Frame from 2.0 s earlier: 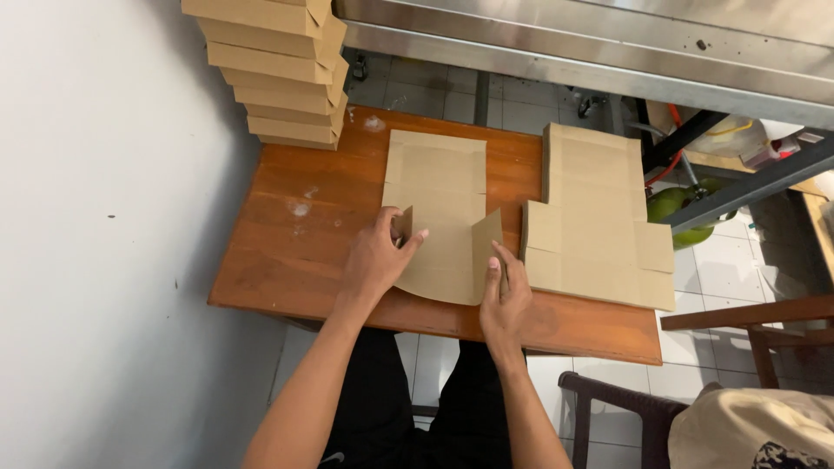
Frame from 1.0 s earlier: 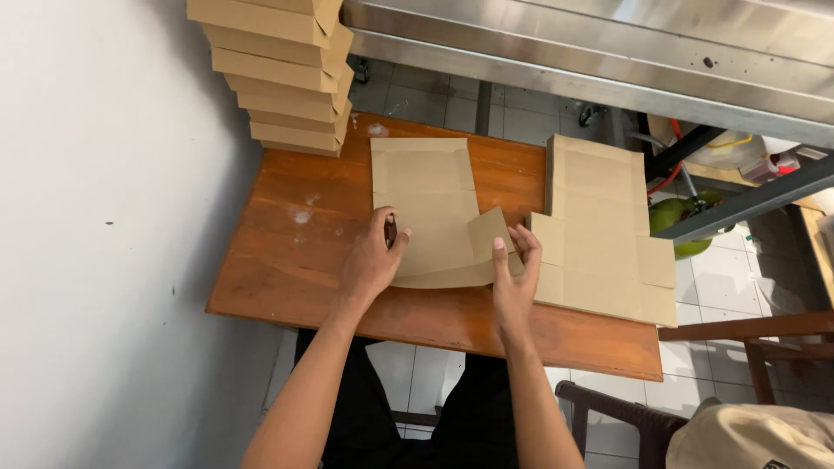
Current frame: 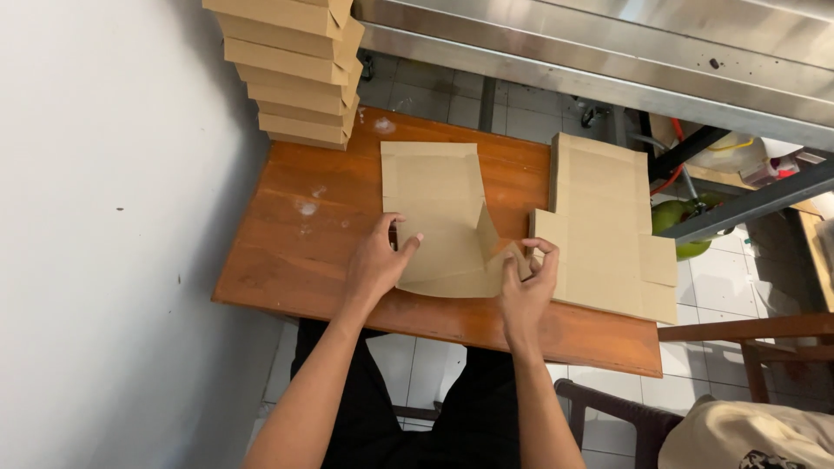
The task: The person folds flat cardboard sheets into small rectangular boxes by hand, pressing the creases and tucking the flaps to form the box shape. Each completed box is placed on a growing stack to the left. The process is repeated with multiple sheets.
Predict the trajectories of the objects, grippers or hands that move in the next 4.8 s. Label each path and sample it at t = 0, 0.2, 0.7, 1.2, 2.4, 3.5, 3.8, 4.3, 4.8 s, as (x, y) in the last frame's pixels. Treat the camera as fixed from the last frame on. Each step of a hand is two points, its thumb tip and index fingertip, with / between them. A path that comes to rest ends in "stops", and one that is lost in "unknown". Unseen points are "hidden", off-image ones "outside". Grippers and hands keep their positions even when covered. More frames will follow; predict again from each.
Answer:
brown cardboard box blank: (437, 220) (440, 227) (438, 228) (445, 215) (446, 208) (452, 214) stops
left hand: (419, 242)/(404, 223) (417, 252)/(398, 220) (411, 256)/(401, 225) (417, 231)/(392, 209) (408, 230)/(412, 213) (433, 218)/(417, 203) (414, 215)/(414, 217) (413, 216)/(409, 206) (414, 215)/(408, 197)
right hand: (515, 257)/(529, 245) (516, 282)/(536, 260) (494, 286)/(494, 261) (479, 247)/(490, 230) (488, 253)/(483, 214) (484, 230)/(489, 221) (492, 233)/(490, 230) (495, 230)/(496, 228) (502, 233)/(509, 211)

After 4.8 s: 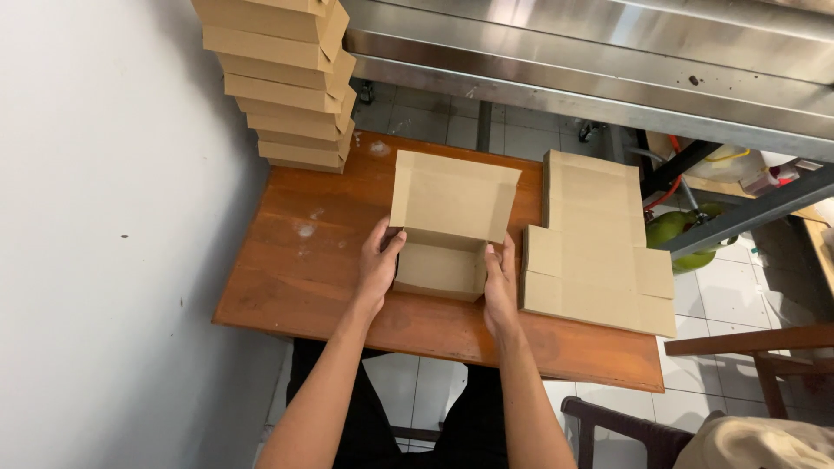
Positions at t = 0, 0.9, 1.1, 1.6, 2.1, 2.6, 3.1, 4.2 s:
brown cardboard box blank: (447, 231) (445, 262) (444, 266) (438, 263) (439, 251) (435, 252) (437, 250) (415, 261)
left hand: (406, 233)/(402, 216) (385, 240)/(405, 217) (384, 239)/(402, 218) (407, 275)/(402, 225) (396, 243)/(392, 216) (434, 283)/(416, 219) (445, 308)/(424, 226) (371, 280)/(374, 266)
right hand: (492, 248)/(500, 227) (512, 257)/(495, 241) (508, 250)/(491, 240) (479, 262)/(486, 237) (467, 269)/(478, 250) (450, 291)/(471, 249) (453, 289)/(462, 251) (446, 303)/(445, 258)

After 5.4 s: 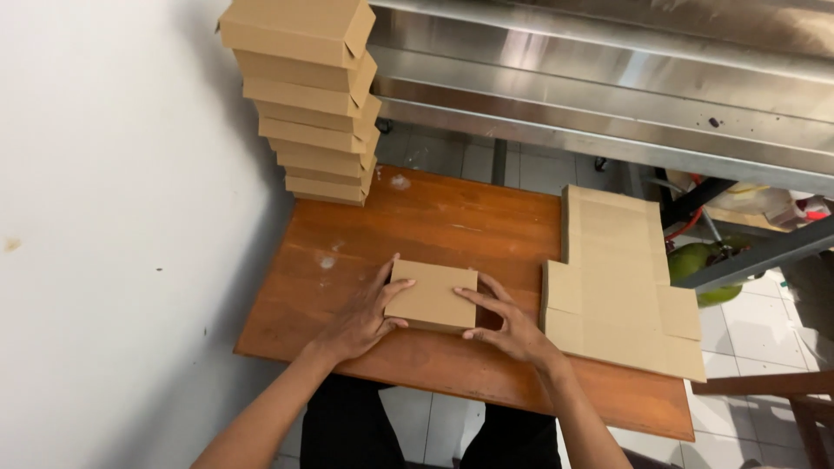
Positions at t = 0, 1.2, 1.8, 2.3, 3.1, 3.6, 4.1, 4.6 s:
brown cardboard box blank: (431, 294) (434, 294) (435, 293) (436, 294) (432, 298) (432, 298) (433, 298) (449, 265)
left hand: (409, 326)/(415, 282) (414, 325)/(400, 264) (408, 321)/(413, 295) (409, 322)/(415, 296) (411, 324)/(417, 298) (405, 322)/(413, 295) (406, 322)/(413, 292) (383, 291)/(384, 258)
right hand: (462, 341)/(456, 290) (457, 326)/(473, 284) (459, 330)/(450, 298) (462, 345)/(459, 298) (460, 338)/(457, 306) (463, 330)/(456, 302) (462, 333)/(458, 301) (471, 303)/(478, 271)

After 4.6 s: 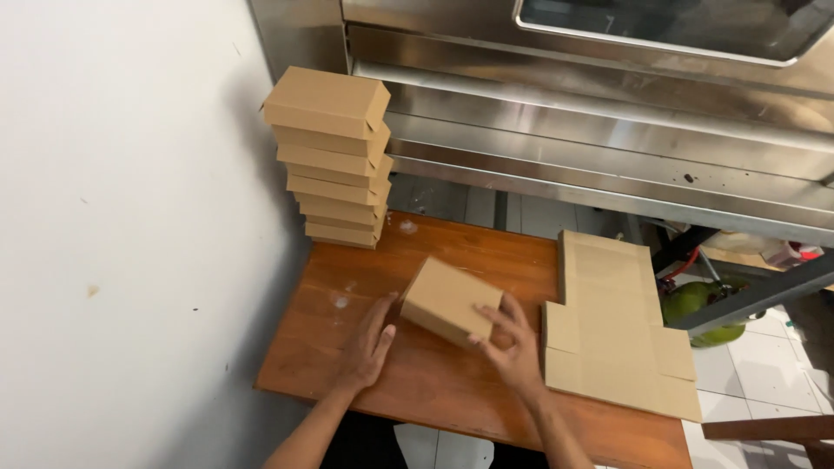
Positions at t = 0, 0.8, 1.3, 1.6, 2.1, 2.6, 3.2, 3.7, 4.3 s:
brown cardboard box blank: (451, 301) (323, 45) (322, 55) (320, 55) (314, 71) stops
left hand: (391, 326)/(392, 295) (402, 326)/(407, 317) stops
right hand: (471, 337)/(477, 307) (347, 70)/(353, 36) (345, 76)/(349, 42) (344, 88)/(365, 19) (477, 309)/(491, 268) (553, 392)/(565, 369) (556, 389)/(558, 365) (568, 381)/(564, 357) (591, 380)/(579, 362)

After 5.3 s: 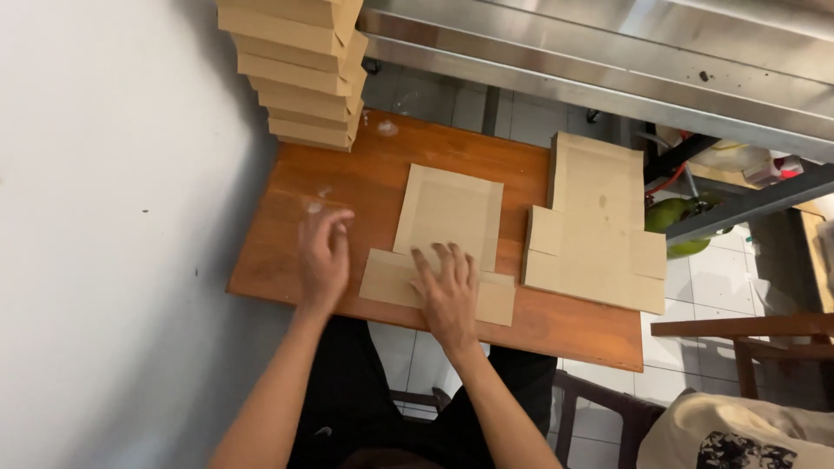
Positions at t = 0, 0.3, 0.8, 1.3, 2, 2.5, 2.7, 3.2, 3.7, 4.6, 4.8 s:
brown cardboard box blank: (444, 244) (443, 246) (446, 247) (440, 245) (445, 237) (439, 236) (439, 235) (444, 222) stops
left hand: (339, 227)/(352, 215) (403, 304)/(418, 281) (406, 301)/(412, 280) (388, 323)/(398, 310) (374, 318)/(365, 303) (419, 335)/(413, 296) (425, 337)/(414, 293) (428, 309)/(421, 286) (422, 288)/(424, 269) (424, 283)/(428, 248) (437, 297)/(433, 252)
right hand: (415, 279)/(416, 251) (400, 322)/(404, 293) (513, 347)/(519, 318) (510, 343)/(515, 317) (470, 338)/(494, 310) (492, 331)/(503, 329) (477, 328)/(491, 322) (466, 312)/(514, 291) (466, 309)/(512, 285) (423, 354)/(441, 315) (414, 341)/(408, 322)

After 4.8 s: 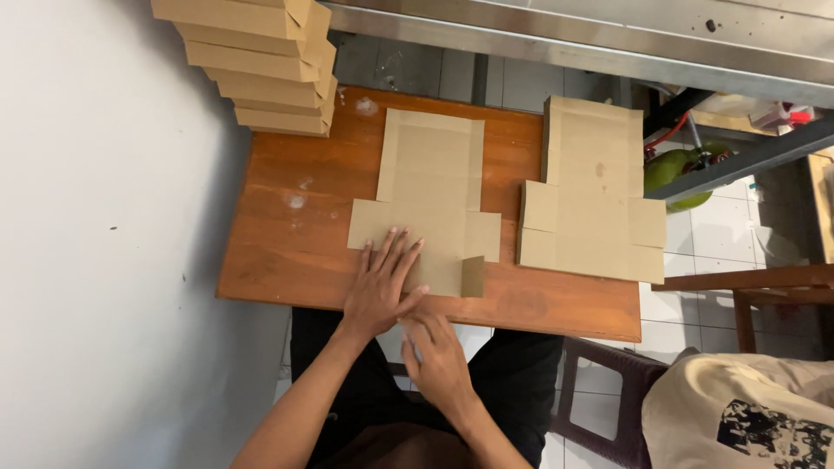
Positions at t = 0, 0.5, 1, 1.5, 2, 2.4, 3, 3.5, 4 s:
brown cardboard box blank: (429, 205) (430, 207) (429, 205) (428, 203) (428, 204) (429, 206) (430, 206) (428, 221) (432, 223)
left hand: (428, 287)/(421, 240) (353, 273)/(354, 249) (376, 255)/(346, 224) (400, 242)/(400, 224) (408, 241)/(403, 207) (410, 244)/(405, 210) (410, 270)/(399, 235) (425, 290)/(442, 259) (404, 227)/(375, 200)
right hand: (408, 335)/(400, 317) (465, 282)/(474, 269) (475, 256)/(498, 246) (443, 245)/(441, 227) (433, 275)/(443, 246) (393, 288)/(389, 273) (431, 251)/(430, 223) (431, 272)/(429, 241) (464, 234)/(491, 203)

